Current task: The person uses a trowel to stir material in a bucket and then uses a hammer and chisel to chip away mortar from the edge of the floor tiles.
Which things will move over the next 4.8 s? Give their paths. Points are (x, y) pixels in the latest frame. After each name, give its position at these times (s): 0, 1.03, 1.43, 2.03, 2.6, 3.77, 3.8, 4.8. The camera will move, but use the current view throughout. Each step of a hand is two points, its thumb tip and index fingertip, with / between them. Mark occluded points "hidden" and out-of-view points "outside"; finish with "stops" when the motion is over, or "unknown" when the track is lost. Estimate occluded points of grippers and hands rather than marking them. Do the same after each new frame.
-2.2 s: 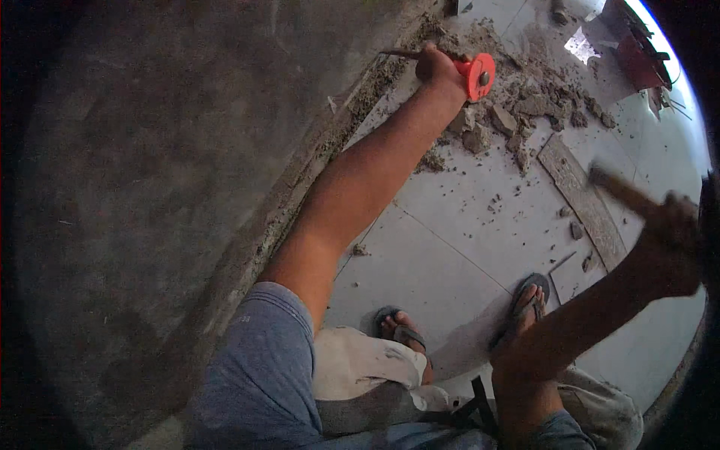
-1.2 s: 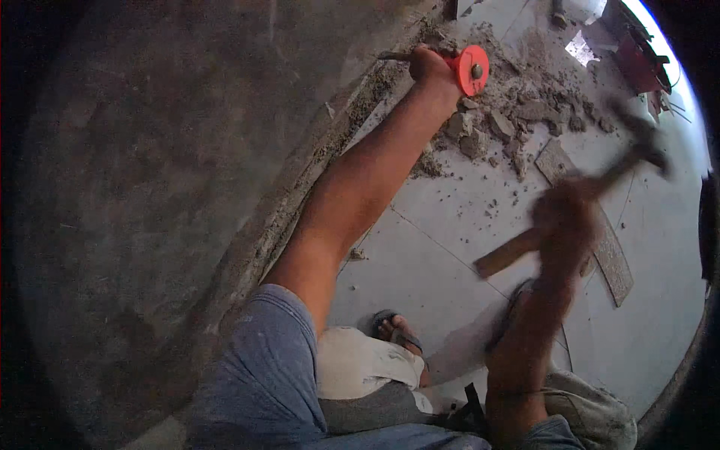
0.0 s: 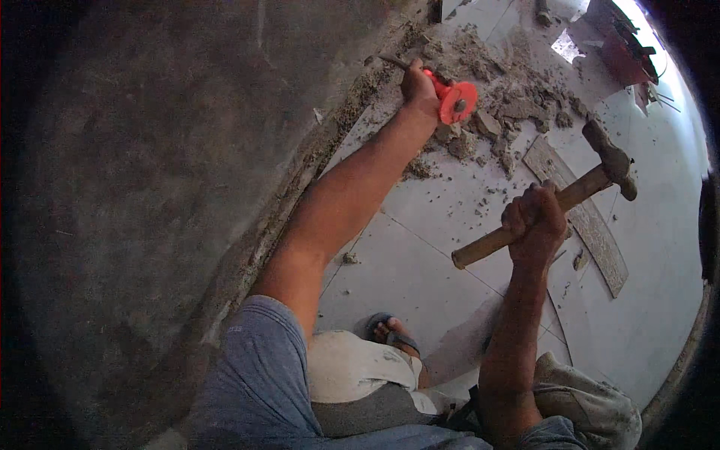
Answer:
chisel with orange hand guard: (428, 81) (427, 82) (431, 81) (438, 93) (414, 158) (395, 136) (396, 132) (394, 119)
ball-peen hammer with wooden handle: (551, 207) (518, 184) (471, 183) (483, 186) (543, 205) (554, 235) (553, 237) (572, 218)
left hand: (419, 60)/(435, 68) (417, 61)/(430, 73) (416, 61)/(429, 71) (421, 68)/(438, 78) (411, 135)/(425, 149) (391, 113)/(410, 127) (389, 109)/(408, 123) (378, 100)/(395, 110)
right hand: (542, 188)/(542, 204) (509, 178)/(506, 182) (463, 171)/(457, 178) (470, 175)/(476, 183) (528, 188)/(531, 205) (558, 212)/(554, 227) (556, 213)/(552, 227) (572, 216)/(559, 212)

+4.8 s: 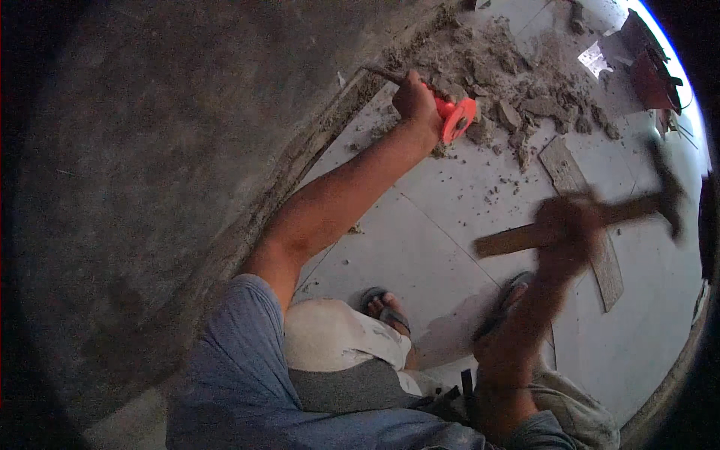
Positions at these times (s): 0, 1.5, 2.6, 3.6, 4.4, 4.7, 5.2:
chisel with orange hand guard: (423, 94) (428, 87) (420, 82) (445, 77) (453, 70) stops
ball-peen hammer with wooden handle: (585, 220) (526, 211) (615, 240) (617, 243) (623, 211) (563, 210) (518, 207)
left hand: (410, 73)/(425, 86) (422, 68)/(434, 79) (408, 60)/(427, 68) (429, 53)/(448, 68) (433, 46)/(460, 59) (426, 51)/(447, 66) (427, 54)/(451, 66)
right hand: (585, 218)/(573, 212) (494, 195)/(493, 191) (623, 210)/(612, 228) (626, 232)/(619, 233) (603, 191)/(597, 190) (562, 196)/(555, 199) (510, 195)/(509, 199)

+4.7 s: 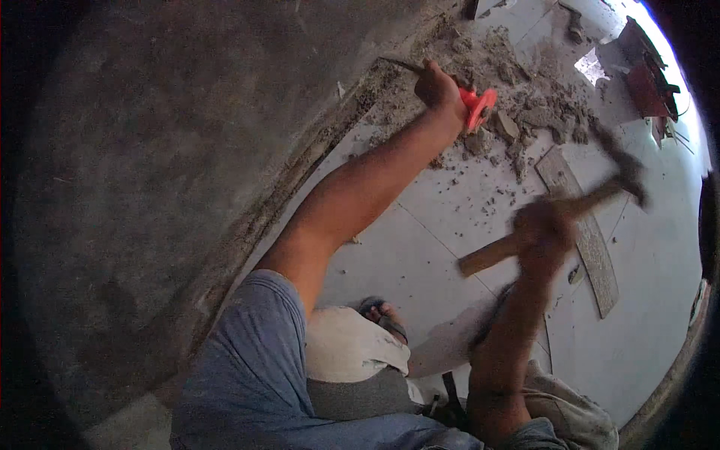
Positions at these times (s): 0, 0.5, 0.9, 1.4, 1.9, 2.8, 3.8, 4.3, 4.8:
chisel with orange hand guard: (442, 84) (444, 81) (440, 65) (451, 53) (452, 51) (421, 39) (277, 175) (368, 234) (487, 199)
ball-peen hammer with wooden handle: (558, 219) (513, 217) (512, 172) (663, 197) (653, 205) (606, 178) (441, 161) (447, 186) (474, 149)
left hand: (419, 60)/(441, 75) (421, 62)/(445, 74) (416, 51)/(439, 59) (424, 39)/(444, 43) (416, 39)/(438, 38) (394, 24)/(412, 26) (287, 117)/(293, 154) (372, 198)/(380, 225) (491, 161)/(493, 184)
right hand: (558, 206)/(550, 208) (504, 205)/(503, 209) (537, 172)/(538, 182) (615, 170)/(611, 172) (647, 181)/(632, 184) (600, 143)/(593, 153) (446, 135)/(450, 145) (439, 167)/(437, 171) (465, 204)/(474, 207)

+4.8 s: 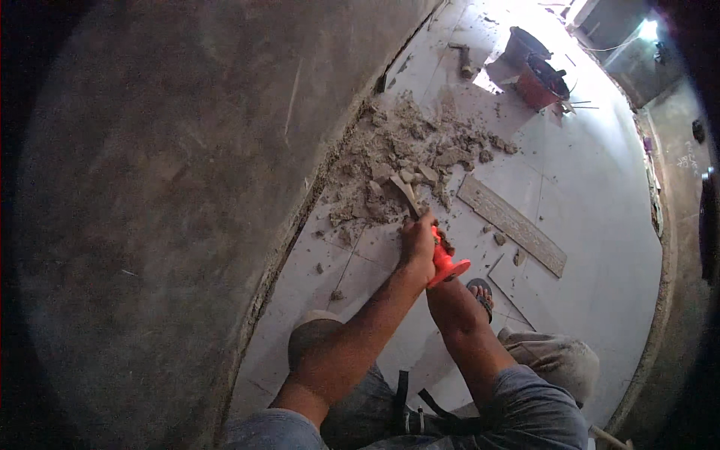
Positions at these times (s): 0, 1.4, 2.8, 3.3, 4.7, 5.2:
chisel with orange hand guard: (432, 231) (399, 256) (412, 260) (406, 259) (427, 254) (405, 283)
ball-peen hammer with wooden handle: (412, 199) (420, 216) (420, 216) (420, 216) (420, 216) (432, 223)
left hand: (428, 207)/(433, 220) (405, 239)/(406, 248) (422, 247)/(420, 256) (416, 247)/(412, 255) (432, 239)/(434, 248) (398, 265)/(405, 279)
right hand: (418, 242)/(425, 242) (475, 320)/(472, 300) (481, 335)/(478, 317) (477, 337)/(478, 319) (476, 327)/(478, 313) (424, 224)/(433, 218)

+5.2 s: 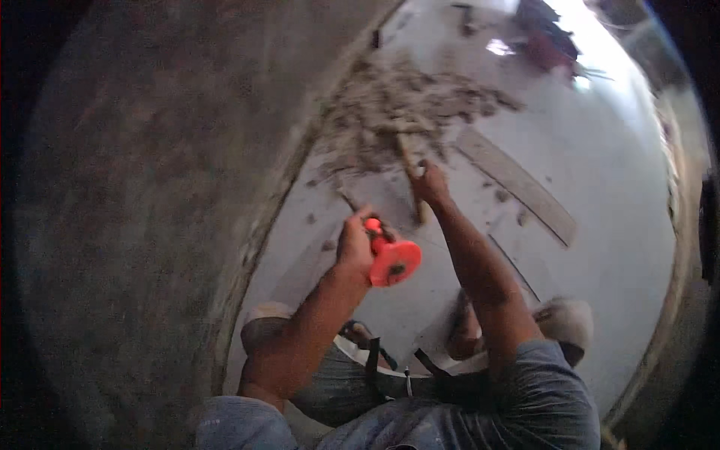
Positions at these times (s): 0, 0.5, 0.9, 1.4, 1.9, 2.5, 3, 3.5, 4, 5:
chisel with orange hand guard: (371, 227) (317, 201) (321, 165) (326, 151) (324, 153) (327, 148) (325, 148) (336, 144) (320, 149) (331, 137)
ball-peen hammer with wooden handle: (413, 172) (410, 170) (409, 210) (491, 218) (467, 228) (486, 228) (429, 231) (401, 241) (371, 236) (365, 224)
left hand: (364, 209)/(370, 223) (317, 184)/(323, 197) (317, 149)/(327, 161) (320, 138)/(332, 145) (317, 139)/(327, 145) (317, 135)/(328, 140) (316, 136)/(327, 136) (325, 129)/(337, 131) (309, 138)/(323, 137) (321, 123)/(338, 121)
right hand: (405, 175)/(416, 169) (400, 162)/(407, 165) (393, 198)/(396, 209) (535, 216)/(512, 216) (485, 213)/(473, 214) (499, 209)/(487, 210) (432, 221)/(426, 223) (394, 231)/(392, 237) (362, 227)/(366, 232) (378, 224)/(379, 229)

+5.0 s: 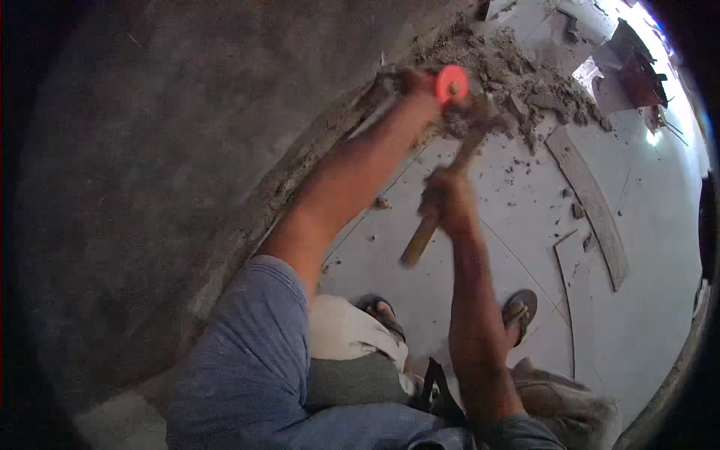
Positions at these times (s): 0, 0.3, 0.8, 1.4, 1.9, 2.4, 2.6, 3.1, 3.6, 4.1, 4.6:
chisel with orange hand guard: (421, 80) (426, 103) (426, 83) (400, 80) (395, 122) (391, 105) (395, 105) (398, 110) (400, 95) stops
ball-peen hammer with wooden handle: (452, 177) (519, 193) (577, 216) (459, 201) (536, 215) (591, 247) (652, 271) (436, 222) (442, 199) (614, 237) (637, 239)
left hand: (413, 60)/(433, 64) (421, 81)/(441, 90) (423, 66)/(431, 76) (391, 65)/(407, 70) (395, 102)/(401, 115) (387, 87)/(395, 98) (389, 85)/(400, 95) (393, 79)/(405, 90) (395, 84)/(404, 91) (393, 81)/(404, 87) (389, 79)/(402, 87)
right hand: (464, 185)/(461, 192) (497, 183)/(503, 193) (582, 193)/(576, 212) (437, 200)/(444, 207) (520, 199)/(522, 213) (599, 227)/(594, 237) (676, 262)/(667, 258) (416, 216)/(419, 213) (464, 196)/(460, 203) (616, 225)/(592, 208) (662, 237)/(648, 240)

